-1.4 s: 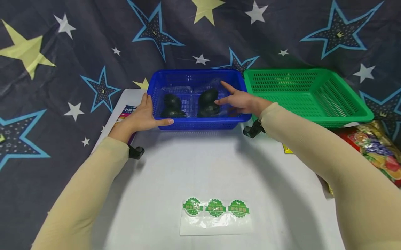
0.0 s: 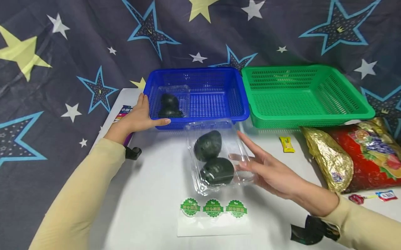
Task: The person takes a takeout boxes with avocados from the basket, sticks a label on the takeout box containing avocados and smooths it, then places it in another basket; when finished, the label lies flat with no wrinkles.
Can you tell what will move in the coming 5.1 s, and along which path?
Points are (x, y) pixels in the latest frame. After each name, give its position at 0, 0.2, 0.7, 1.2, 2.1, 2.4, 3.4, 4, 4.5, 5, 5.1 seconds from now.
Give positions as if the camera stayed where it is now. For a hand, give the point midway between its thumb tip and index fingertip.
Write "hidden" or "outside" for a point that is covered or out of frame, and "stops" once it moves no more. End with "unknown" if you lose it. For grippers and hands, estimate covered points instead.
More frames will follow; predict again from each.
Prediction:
clear plastic takeout box with avocados: (216, 157) (224, 161) (221, 157) (221, 157) (223, 162) (223, 162) (229, 160) (226, 157) stops
left hand: (162, 107) (162, 107) (162, 107) (163, 104) (217, 151) (218, 152) (221, 153) (214, 154) (212, 154) (211, 154) (209, 155)
right hand: (246, 145) (251, 155) (245, 154) (246, 155) (245, 151) (243, 148) (252, 157) (249, 151) stops

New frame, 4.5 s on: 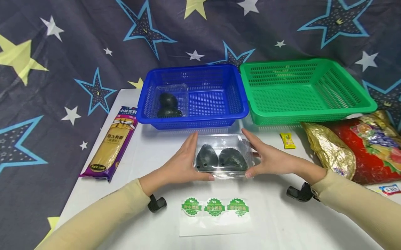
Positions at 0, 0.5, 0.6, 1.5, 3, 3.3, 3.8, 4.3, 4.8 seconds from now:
round green and white sticker label: (191, 206) (191, 206) (191, 206) (191, 206) (192, 210) (191, 207) (223, 143) (222, 148) (220, 148)
right hand: (250, 150) (250, 150) (250, 150) (207, 191) (199, 209) (197, 205) (228, 140) (225, 145) (223, 146)

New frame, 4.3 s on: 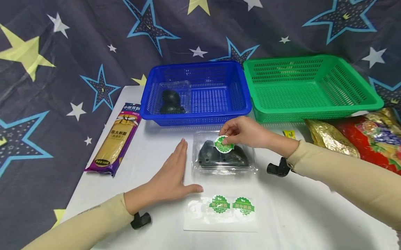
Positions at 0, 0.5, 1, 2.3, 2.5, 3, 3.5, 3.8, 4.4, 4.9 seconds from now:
left hand: (200, 166) (215, 153) stops
right hand: (227, 141) (225, 143) (223, 142) (227, 155) (234, 162) (222, 167) (231, 161) (225, 166) (223, 162) (232, 158)

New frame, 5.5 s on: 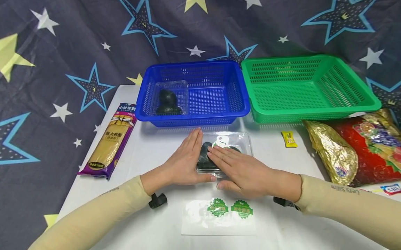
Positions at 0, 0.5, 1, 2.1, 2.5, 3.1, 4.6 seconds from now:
right hand: (218, 169) (215, 159) (233, 170) (230, 161) (225, 171) (225, 157) (215, 170)

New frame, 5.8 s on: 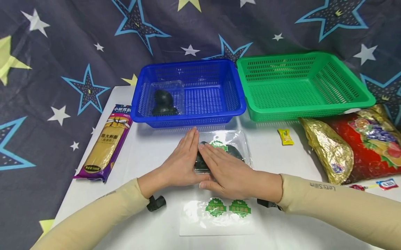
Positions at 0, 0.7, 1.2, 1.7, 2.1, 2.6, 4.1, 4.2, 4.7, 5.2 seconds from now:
right hand: (206, 167) (216, 166) (224, 165) unknown

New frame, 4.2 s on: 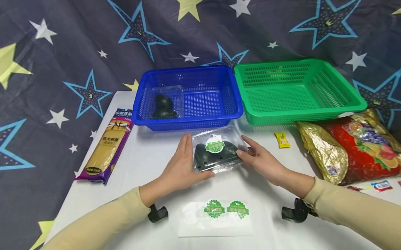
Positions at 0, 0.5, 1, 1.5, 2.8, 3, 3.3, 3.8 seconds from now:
clear plastic takeout box with avocados: (218, 151) (216, 158) (216, 157) (217, 158) (224, 156) (224, 156) (224, 155) (228, 155)
left hand: (207, 153) (203, 150) (208, 155) (209, 157) (213, 160) (214, 160) (213, 161) (215, 150)
right hand: (246, 143) (243, 142) (239, 138) (241, 135) (245, 141) (244, 143) (246, 146) (251, 147)

